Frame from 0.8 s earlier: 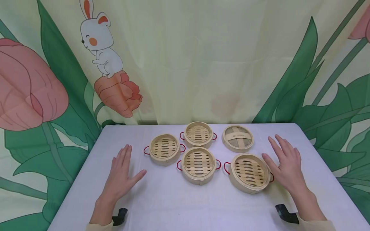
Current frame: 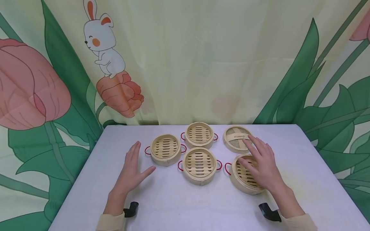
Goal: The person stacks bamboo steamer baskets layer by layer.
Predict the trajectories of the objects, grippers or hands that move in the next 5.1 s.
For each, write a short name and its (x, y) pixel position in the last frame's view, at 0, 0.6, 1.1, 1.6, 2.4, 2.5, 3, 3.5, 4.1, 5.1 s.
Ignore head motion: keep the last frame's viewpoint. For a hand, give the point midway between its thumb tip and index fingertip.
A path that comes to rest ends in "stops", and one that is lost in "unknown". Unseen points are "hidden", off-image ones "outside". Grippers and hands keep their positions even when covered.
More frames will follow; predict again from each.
right hand: (243, 150) (228, 154) (218, 159) (210, 166) (203, 175) (203, 175) (204, 177) (206, 181) (206, 181) (204, 178)

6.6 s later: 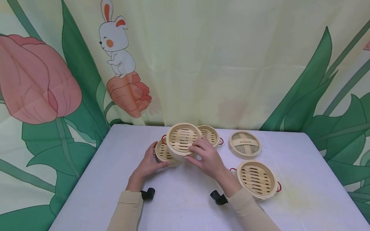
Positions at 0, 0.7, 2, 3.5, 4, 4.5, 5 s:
bamboo steamer basket with red handles: (184, 141) (174, 136) (168, 143) stops
left hand: (165, 152) (165, 152) (167, 152) (157, 145) (162, 145) stops
right hand: (188, 155) (178, 149) (172, 155) (195, 143) (207, 144) (208, 147) (209, 150)

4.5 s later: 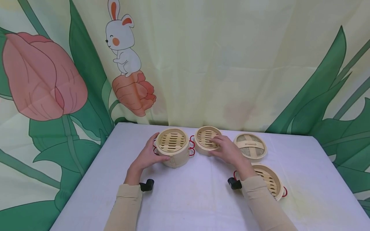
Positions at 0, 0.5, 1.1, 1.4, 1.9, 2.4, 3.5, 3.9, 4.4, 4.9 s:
bamboo steamer basket with red handles: (173, 144) (173, 144) (173, 143) (173, 144) (173, 144) (173, 145) (172, 154) stops
bamboo steamer basket with red handles: (208, 141) (208, 141) (208, 140) (208, 136) (201, 125) (187, 123) (170, 135) stops
right hand: (212, 148) (213, 151) (212, 148) (212, 145) (206, 136) (192, 135) (174, 146) (173, 147) stops

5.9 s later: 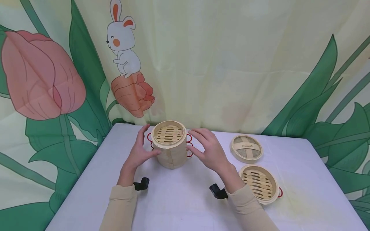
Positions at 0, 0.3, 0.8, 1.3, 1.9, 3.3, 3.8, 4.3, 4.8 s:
bamboo steamer basket with red handles: (258, 184) (258, 184) (258, 184) (258, 184) (258, 184) (259, 184) (258, 182) (257, 176) (251, 165)
right hand: (190, 140) (201, 139) (228, 145) (258, 159) (266, 181) (266, 202) (268, 200) (264, 193) (258, 181)

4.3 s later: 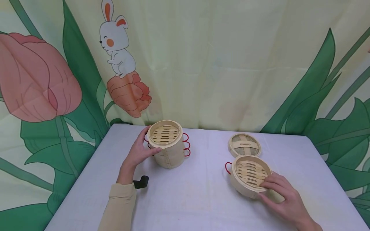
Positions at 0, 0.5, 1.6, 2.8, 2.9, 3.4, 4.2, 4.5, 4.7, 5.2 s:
bamboo steamer basket with red handles: (166, 136) (166, 136) (166, 137) (164, 145) stops
bamboo steamer basket with red handles: (251, 176) (244, 164) (211, 131) (168, 123) (166, 124) (161, 127) stops
left hand: (157, 137) (158, 137) (158, 137) (158, 137) (158, 137) (157, 136) (157, 136) (155, 136) (151, 134) (149, 127)
right hand: (261, 192) (255, 181) (220, 146) (174, 135) (173, 135) (166, 139) (166, 137) (173, 134) (177, 133) (202, 127)

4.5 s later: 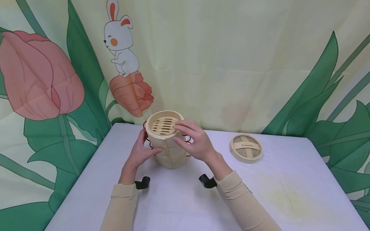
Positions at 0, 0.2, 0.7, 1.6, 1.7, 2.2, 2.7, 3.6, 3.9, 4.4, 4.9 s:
left hand: (158, 136) (153, 134) (152, 127) (157, 126) stops
right hand: (176, 134) (181, 133) (205, 128) (236, 132) (237, 133) (244, 137) (248, 138) (247, 145) stops

